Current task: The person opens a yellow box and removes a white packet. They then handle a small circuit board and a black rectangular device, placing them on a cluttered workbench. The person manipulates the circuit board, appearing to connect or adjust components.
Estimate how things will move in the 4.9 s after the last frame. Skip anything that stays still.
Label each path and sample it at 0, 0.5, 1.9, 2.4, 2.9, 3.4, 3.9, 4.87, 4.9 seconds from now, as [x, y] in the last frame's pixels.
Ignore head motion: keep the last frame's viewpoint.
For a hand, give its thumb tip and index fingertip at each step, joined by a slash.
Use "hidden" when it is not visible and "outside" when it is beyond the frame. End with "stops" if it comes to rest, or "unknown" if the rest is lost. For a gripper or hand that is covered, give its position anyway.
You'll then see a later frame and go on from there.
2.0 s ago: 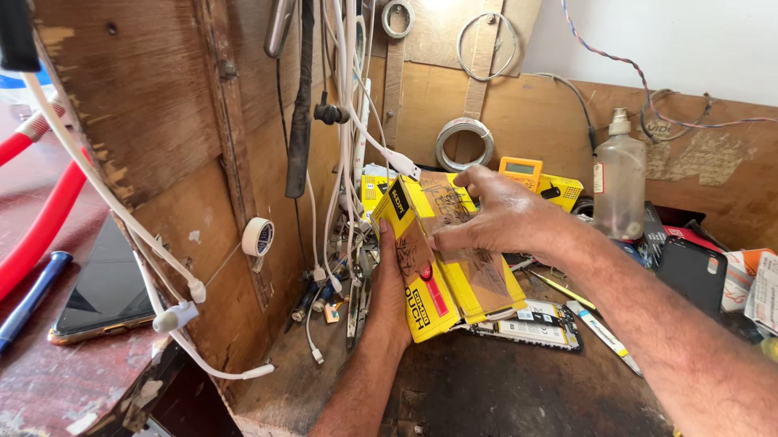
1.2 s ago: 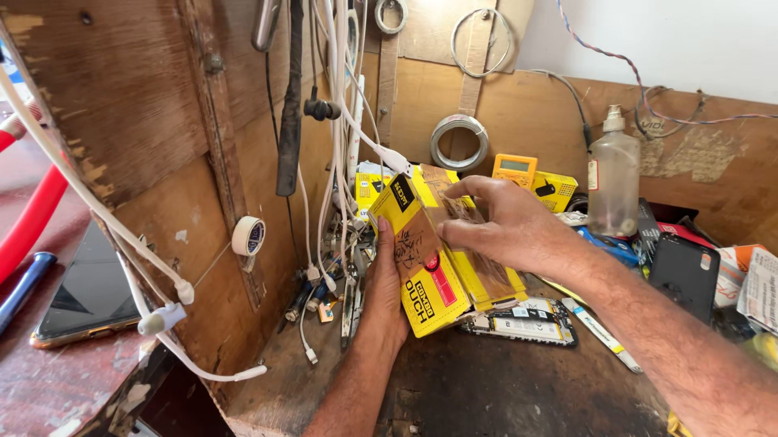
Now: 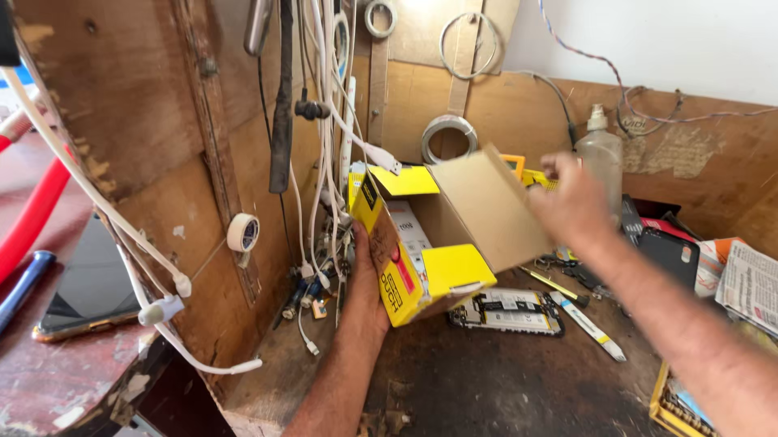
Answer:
yellow cardboard box: [432, 243] [427, 243] [441, 246] [442, 249] [443, 250] [443, 253] [435, 249] [443, 251] [443, 251]
white screen packet: [410, 237] [415, 253] [420, 249] [422, 255] [423, 256] [427, 259] [435, 236] [467, 230] [466, 230]
left hand: [355, 228]/[390, 226] [358, 226]/[403, 223] [365, 222]/[407, 220] [368, 219]/[417, 219] [368, 221]/[410, 222] [373, 221]/[417, 225] [361, 223]/[403, 222] [370, 223]/[409, 229] [370, 223]/[409, 229]
right hand: [534, 185]/[544, 157] [438, 240]/[421, 232] [432, 289]/[443, 281] [444, 293]/[427, 280] [439, 297]/[434, 286] [448, 304]/[407, 287] [442, 282]/[450, 266] [407, 229]/[409, 212] [406, 228]/[411, 212]

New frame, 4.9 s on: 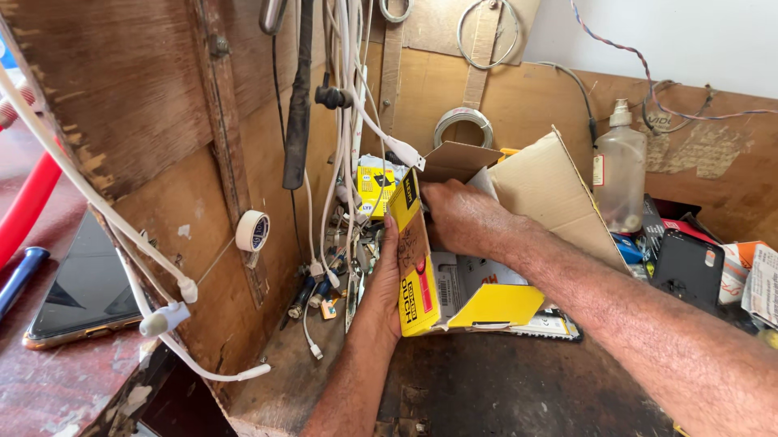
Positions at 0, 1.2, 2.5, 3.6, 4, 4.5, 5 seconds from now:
yellow cardboard box: [462, 252] [451, 242] [459, 246] [443, 245] [443, 242] [438, 235] [435, 230]
white screen packet: hidden hidden hidden [427, 204] [442, 209] [584, 54] [585, 254]
white screen packet: [489, 231] [468, 239] [483, 263] [471, 225] [470, 227] [446, 211] [436, 200]
left hand: [386, 221]/[424, 227] [371, 222]/[415, 224] [382, 222]/[417, 229] [364, 224]/[403, 220] [364, 225]/[403, 223] [361, 223]/[405, 217] [360, 222]/[413, 212]
right hand: [424, 228]/[429, 210] [441, 201]/[439, 197] [439, 205]/[419, 196] [452, 179]/[462, 164] [461, 209]/[466, 169] [634, 28]/outside [600, 237]/[594, 226]

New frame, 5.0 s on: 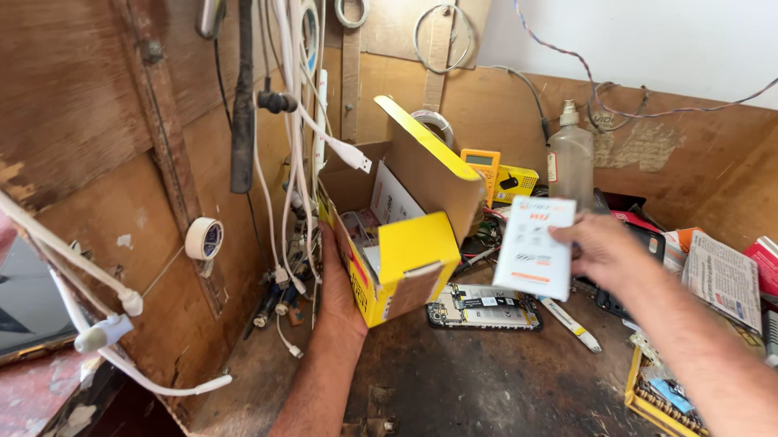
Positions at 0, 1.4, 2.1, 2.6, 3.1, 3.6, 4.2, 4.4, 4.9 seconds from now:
white screen packet: [395, 200] [405, 212] [400, 213] [388, 228] [406, 218] [406, 227] [411, 235] [405, 236] [385, 248]
right hand: [552, 230]/[547, 220] [447, 252]/[478, 226] [429, 218]/[418, 140] [389, 217]/[380, 196] [471, 205]/[472, 193] [428, 223]/[433, 224] [456, 233]/[451, 234] [448, 237]/[438, 239] [430, 260]/[419, 208]

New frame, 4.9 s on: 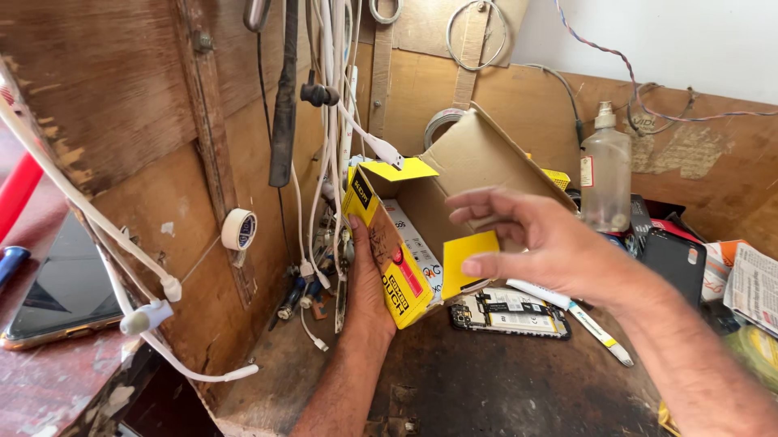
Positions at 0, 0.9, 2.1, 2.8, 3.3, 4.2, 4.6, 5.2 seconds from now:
yellow cardboard box: [425, 240] [418, 240] [674, 206] [773, 236] outside stops
white screen packet: [535, 291] [535, 291] [535, 291] [535, 291] [535, 291] [566, 259] [609, 230] [565, 278]
left hand: [348, 222]/[392, 213] [368, 221]/[402, 217] [406, 223]/[429, 219] [500, 284]/[486, 249] [517, 330]/[497, 262] [497, 322]/[486, 267] [513, 294]/[493, 252] [520, 228]/[536, 225]
right hand: [464, 261]/[452, 207] [448, 225]/[460, 194] [767, 222]/outside outside outside [555, 254]/[594, 244] [600, 240]/[601, 232] [577, 255]/[580, 241]

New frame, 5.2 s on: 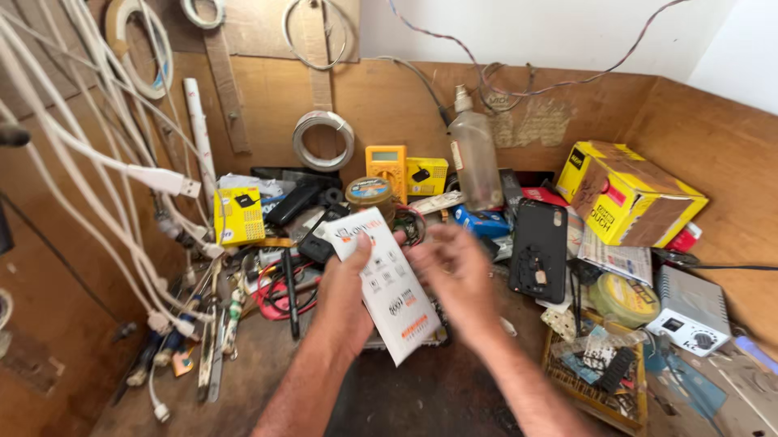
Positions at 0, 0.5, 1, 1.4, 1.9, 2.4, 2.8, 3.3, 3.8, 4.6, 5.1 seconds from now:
white screen packet: [383, 285] [341, 278] [360, 227] [333, 287] [331, 293] [348, 291] [343, 293] [296, 263] [425, 276] [458, 311] [458, 311]
black replacement phone screen: hidden hidden hidden hidden hidden hidden [416, 281] [500, 254] [569, 228] [494, 278] [389, 289]
white and yellow glue tube: hidden [471, 283] [470, 283] [492, 297] stops
left hand: [363, 233]/[385, 224] [349, 226]/[354, 222] [379, 249]/[355, 226] [375, 300]/[367, 253] [351, 317]/[378, 267] [363, 317]/[401, 257] [358, 314]/[388, 244] [328, 285]/[331, 202] [412, 244]/[404, 247] [374, 279]/[414, 306] [365, 297]/[364, 280]
right hand: [423, 249]/[429, 233] [471, 288]/[481, 271] [482, 276]/[486, 273] [444, 281]/[443, 274] [424, 286]/[412, 291] [425, 296]/[412, 298] [452, 276]/[443, 277] [563, 256]/[558, 258] [647, 244]/[637, 240] [590, 289]/[578, 274] [480, 332]/[504, 269]

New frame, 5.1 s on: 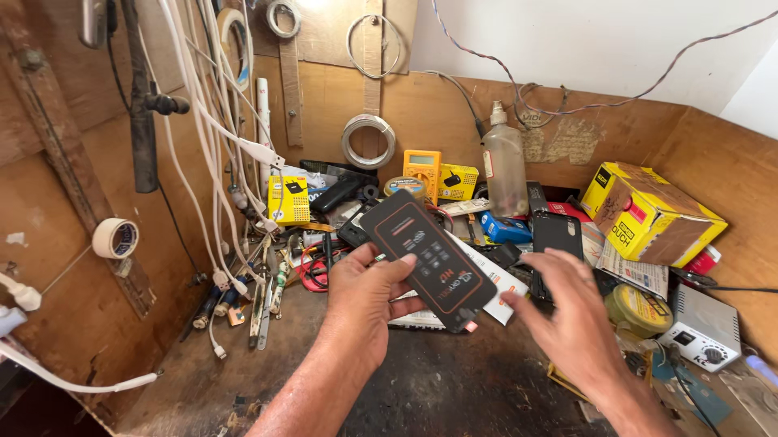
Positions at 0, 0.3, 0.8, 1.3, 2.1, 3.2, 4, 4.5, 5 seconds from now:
white screen packet: [489, 279] [473, 273] [473, 264] [459, 305] [457, 310] stops
black replacement phone screen: [428, 259] [392, 258] [364, 259] [346, 258] [431, 254] [470, 299] [477, 299] stops
black phone back cover: [558, 251] [558, 251] [558, 251] [558, 251] [558, 251] [558, 251] [542, 263] [552, 262] [591, 233]
small black flex circuit with white label: hidden hidden hidden hidden hidden [369, 274] [378, 280] [386, 279] [392, 278]
left hand: [408, 262]/[408, 249] [380, 261]/[374, 249] [354, 265]/[346, 255] [336, 263]/[332, 255] [424, 257]/[417, 244] [393, 283]/[388, 269] [401, 292]/[393, 279] [407, 292]/[403, 281] [413, 292]/[407, 280]
right hand: [501, 305]/[526, 255] [482, 316]/[503, 262] [493, 306]/[515, 255] [506, 339]/[501, 267] [474, 313]/[485, 238] [495, 335]/[476, 269] [557, 281]/[577, 266] [571, 273]/[581, 265] [606, 240]/[606, 243]

